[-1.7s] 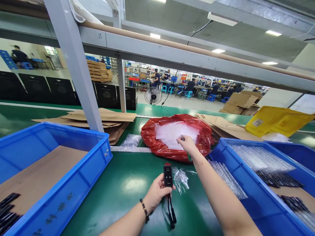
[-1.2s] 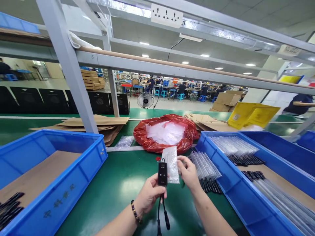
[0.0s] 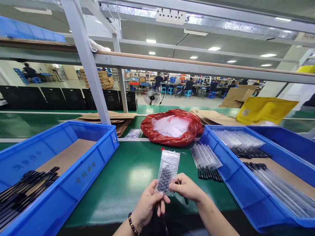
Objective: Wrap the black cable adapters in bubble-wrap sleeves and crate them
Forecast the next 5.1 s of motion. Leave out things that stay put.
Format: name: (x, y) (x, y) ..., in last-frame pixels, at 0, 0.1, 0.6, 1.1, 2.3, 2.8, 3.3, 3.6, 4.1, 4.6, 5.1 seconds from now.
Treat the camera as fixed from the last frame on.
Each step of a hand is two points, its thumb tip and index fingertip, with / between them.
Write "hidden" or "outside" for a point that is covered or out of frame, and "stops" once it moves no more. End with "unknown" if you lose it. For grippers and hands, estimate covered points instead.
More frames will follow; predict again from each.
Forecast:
black cable adapter: (165, 180) (164, 179) (164, 181) (167, 190) (194, 156) hidden hidden hidden hidden hidden hidden
bubble-wrap sleeve: (167, 172) (165, 173) (164, 176) (167, 192) (193, 153) hidden hidden hidden hidden hidden hidden
green utility knife: (186, 198) (185, 198) (180, 195) (179, 189) (213, 157) hidden hidden hidden hidden hidden (181, 157)
clear plastic film scraps: (173, 158) (173, 158) (173, 158) (173, 158) (173, 158) (169, 156) (162, 164) (156, 166) hidden hidden hidden
left hand: (166, 191)/(166, 183) (165, 187)/(166, 185) (164, 194)/(168, 184) (170, 196)/(171, 192) (160, 154)/(158, 159) (160, 156)/(160, 158) (161, 155)/(162, 155) (155, 150)/(155, 159) (161, 153)/(161, 157) (160, 152)/(158, 161) (157, 155)/(157, 157)
right hand: (167, 184)/(174, 190) (167, 181)/(172, 188) (165, 182)/(172, 190) (167, 171)/(174, 181) (191, 147)/(193, 146) (168, 159)/(171, 147) (165, 164)/(164, 165) (164, 160)/(160, 159) (171, 158)/(169, 160) (172, 154)/(171, 151) (157, 166)/(152, 159)

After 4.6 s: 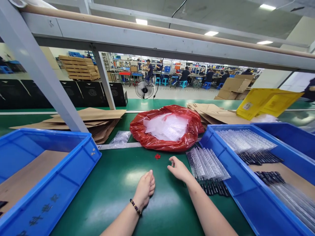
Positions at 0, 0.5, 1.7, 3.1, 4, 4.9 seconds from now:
small clear plastic bag: (121, 138) (121, 138) (121, 138) (128, 144) (125, 147) (127, 147)
left hand: (153, 168)/(152, 180) (150, 169)/(150, 173) (114, 150)/(117, 148) (132, 162)/(132, 148) (134, 163)/(135, 153) (134, 162)/(135, 151)
right hand: (169, 166)/(168, 161) (149, 190)/(143, 180) (160, 170)/(157, 173) (134, 148)/(132, 147) (92, 156)/(93, 156) (91, 150)/(95, 151)

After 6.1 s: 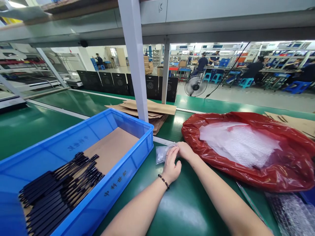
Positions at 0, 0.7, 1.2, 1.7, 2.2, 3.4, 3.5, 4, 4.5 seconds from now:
small clear plastic bag: (164, 154) (168, 152) (175, 142) (183, 140) stops
large bunch of wrapped adapters: (294, 215) (294, 215) (294, 215) (294, 215) outside outside outside outside hidden
small bunch of wrapped adapters: hidden hidden hidden hidden (294, 217) outside outside outside outside
left hand: (177, 161)/(180, 147) (170, 159)/(173, 146) (169, 153)/(167, 140) (211, 185)/(218, 171) (296, 213)/(286, 198) outside outside outside outside
right hand: (174, 149)/(176, 152) (182, 148)/(180, 144) (183, 142)/(184, 140) (306, 220)/(311, 205) outside outside outside outside unknown

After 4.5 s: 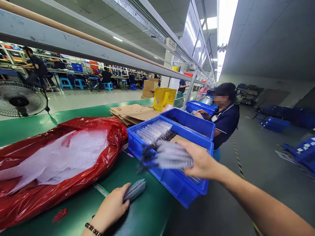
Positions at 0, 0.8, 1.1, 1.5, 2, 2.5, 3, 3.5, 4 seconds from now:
large bunch of wrapped adapters: (169, 156) (187, 151) (188, 151) (189, 151) (189, 151) (189, 151) hidden hidden hidden
small bunch of wrapped adapters: (132, 192) (132, 193) (131, 193) (129, 196) (124, 195) (195, 126) (197, 130) (193, 137) (191, 138)
left hand: (126, 200)/(131, 185) (125, 201)/(130, 184) (123, 205)/(130, 184) (118, 209)/(125, 195) (120, 206)/(126, 188) (173, 135)/(174, 132) (197, 140)/(198, 144) (197, 145)/(196, 147) (194, 147)/(194, 148)
right hand: (185, 166)/(177, 143) (202, 156)/(193, 144) unknown

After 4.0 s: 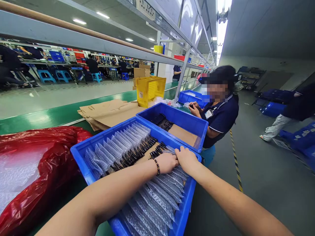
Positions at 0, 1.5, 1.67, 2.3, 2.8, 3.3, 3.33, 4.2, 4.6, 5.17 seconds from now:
small bunch of wrapped adapters: (171, 152) (180, 159) (179, 159) (178, 159) (177, 159) stops
left hand: (174, 165)/(175, 166) (176, 159)/(174, 155) (175, 156)/(172, 156) (171, 159)/(175, 157) (170, 158)/(174, 156) (161, 140)/(163, 139) (159, 138)/(162, 138) unknown
right hand: (182, 156)/(179, 153) (190, 159)/(189, 160) (189, 160)/(188, 163) (186, 157)/(184, 158) (186, 158)/(183, 158) (189, 159)/(189, 159) (190, 163)/(189, 162) (185, 229)/(176, 230) (185, 231)/(176, 230) (186, 233)/(177, 231)

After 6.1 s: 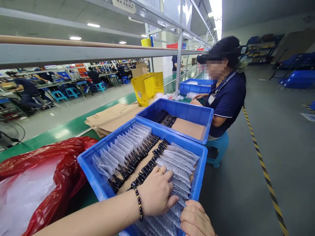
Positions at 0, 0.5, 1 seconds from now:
left hand: (180, 200)/(169, 193) (184, 188)/(179, 173) (183, 164)/(182, 157)
right hand: (191, 235)/(182, 230) (191, 229)/(182, 230) outside/(183, 231)

